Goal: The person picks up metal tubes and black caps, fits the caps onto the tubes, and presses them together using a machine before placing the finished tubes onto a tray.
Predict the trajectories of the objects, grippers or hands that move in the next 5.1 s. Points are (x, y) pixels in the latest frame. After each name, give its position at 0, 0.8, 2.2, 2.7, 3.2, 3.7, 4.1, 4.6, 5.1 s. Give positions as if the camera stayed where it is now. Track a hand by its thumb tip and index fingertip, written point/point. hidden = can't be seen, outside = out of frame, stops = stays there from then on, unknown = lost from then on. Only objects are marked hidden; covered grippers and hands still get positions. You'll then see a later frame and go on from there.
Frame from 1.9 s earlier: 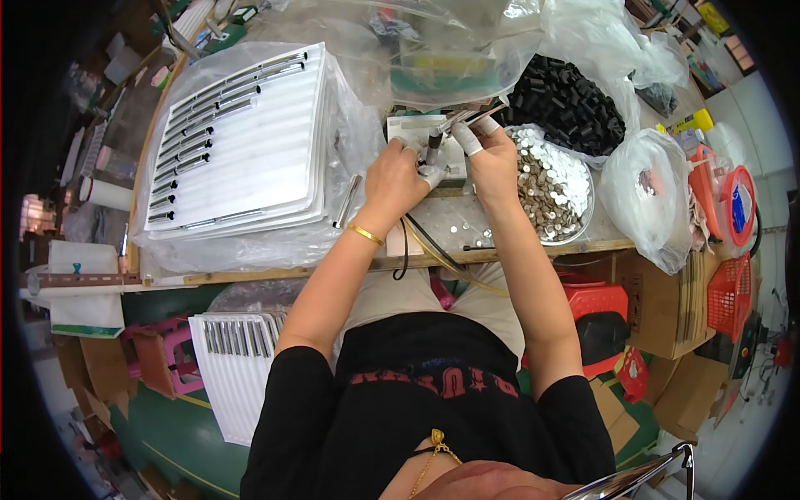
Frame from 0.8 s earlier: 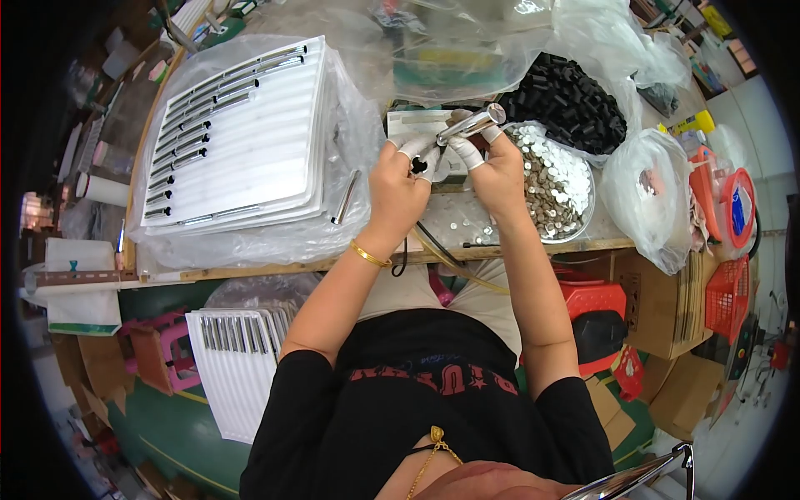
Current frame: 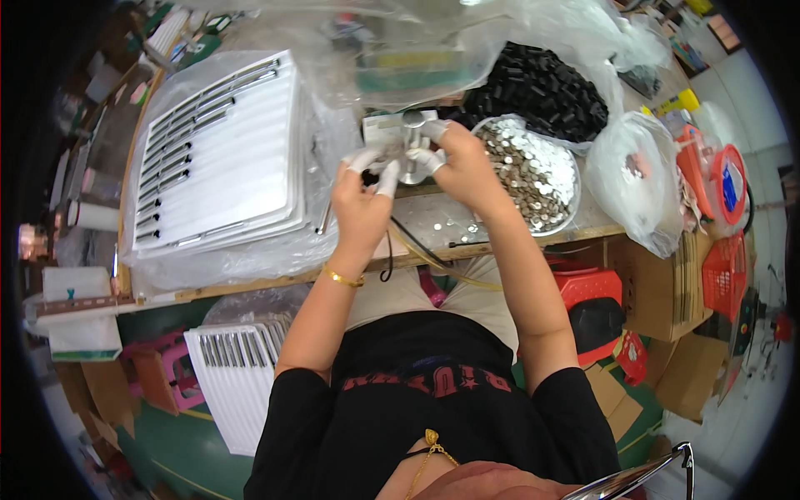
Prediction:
shiny metal tube: (414, 135) (408, 123) (333, 180) (328, 202) stops
shiny metal tube: (370, 177) (386, 139) (308, 173) (381, 161) (394, 164) (379, 180) (375, 192) (365, 197) (390, 166)
black plastic cap: hidden hidden hidden (464, 104) (427, 120) (409, 140) stops
left hand: (394, 166)/(385, 147) (410, 137)/(396, 120) (319, 198)/(317, 167) (408, 164)/(382, 138) (417, 170)/(390, 166) (406, 182)/(383, 162) (406, 194)/(396, 174) (396, 198)/(386, 181) (412, 175)/(387, 161)
right hand: (413, 157)/(415, 133) (411, 159)/(422, 130) (507, 116)/(506, 108) (457, 111)/(463, 101) (426, 134)/(428, 115) (497, 156)/(500, 138) (547, 192)/(549, 185) (546, 188)/(546, 181) (537, 188)/(539, 180)

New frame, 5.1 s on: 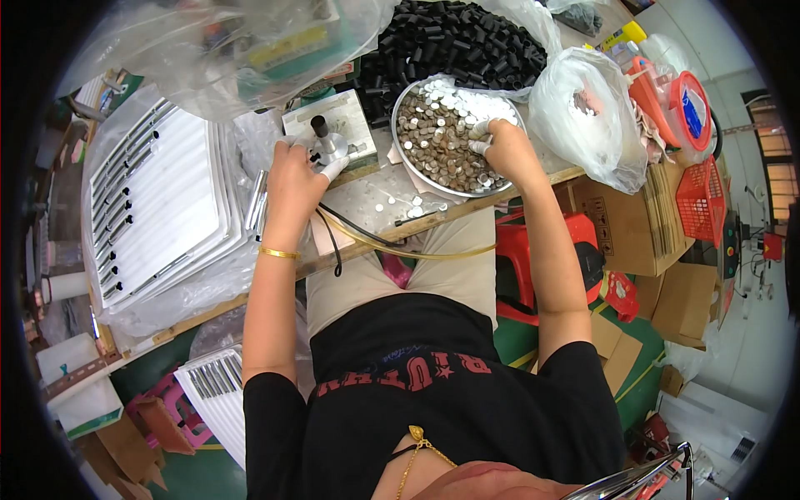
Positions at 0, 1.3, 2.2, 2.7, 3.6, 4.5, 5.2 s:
shiny metal tube: (314, 159) (299, 213) (324, 109) (323, 137) (346, 201) (346, 201) (349, 195)
left hand: (338, 162)/(310, 155) (240, 151)/(321, 144) (343, 165)/(319, 141) stops
right hand: (478, 145)/(478, 137) (335, 181)/(303, 168) (327, 131)/(323, 106) (336, 149)/(326, 129) (383, 173)/(378, 158) (375, 155)/(353, 142) (382, 185)/(374, 177)

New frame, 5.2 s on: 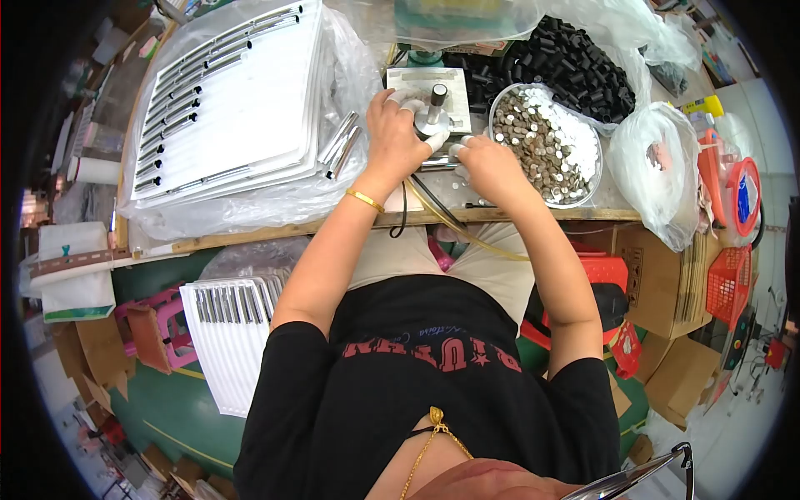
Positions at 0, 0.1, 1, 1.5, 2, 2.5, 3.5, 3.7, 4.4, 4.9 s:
shiny metal tube: (439, 162) (455, 159) (442, 82) (444, 75) (444, 75) (414, 73) (405, 119) (410, 120) (264, 46) (213, 60)
black plastic cap: hidden hidden hidden hidden hidden hidden (454, 79) (464, 69) (442, 79) (438, 86)
left hand: (438, 132)/(422, 108) (438, 132)/(422, 107) (440, 135)/(424, 107) (438, 107)/(418, 85) (445, 123)/(420, 98) (407, 84)/(408, 67) (432, 121)/(413, 112) (435, 124)/(419, 108) (254, 64)/(262, 50) (211, 70)/(214, 53)
right hand: (467, 165)/(462, 155) (473, 167)/(468, 151) (429, 100)/(446, 83) (452, 101)/(474, 67) (535, 79)/(542, 74) (515, 76)/(519, 71) (451, 94)/(453, 72) (461, 84)/(464, 65) (436, 89)/(440, 70) (561, 121)/(562, 114)

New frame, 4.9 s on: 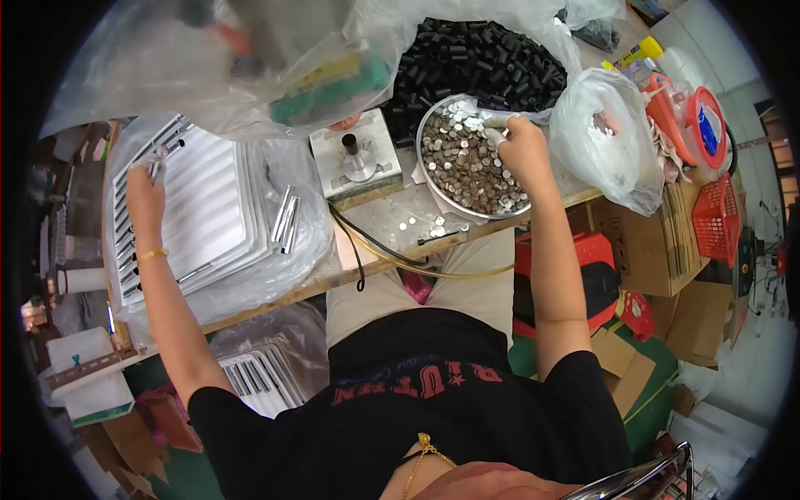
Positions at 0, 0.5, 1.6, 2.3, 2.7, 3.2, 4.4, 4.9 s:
shiny metal tube: (154, 169) (296, 250) (321, 257) (324, 246) (326, 246) (300, 244) (324, 199) (349, 180)
shiny metal tube: hidden (314, 222) (342, 233) (344, 223) (346, 221) (322, 212) (381, 176) (387, 108)
left hand: (155, 178)/(153, 161) (298, 219)/(305, 205) (329, 232)/(336, 222) (335, 220)/(337, 210) (339, 221)/(341, 217) (310, 211)/(312, 207) (367, 191)/(346, 174) (366, 183)/(345, 164)
right hand: (486, 131)/(486, 122) (469, 145)/(473, 139) (474, 119)/(473, 112) (470, 147)/(470, 137) (361, 141)/(363, 131) (348, 136)/(350, 124) (374, 199)/(371, 170) (354, 134)/(362, 117)

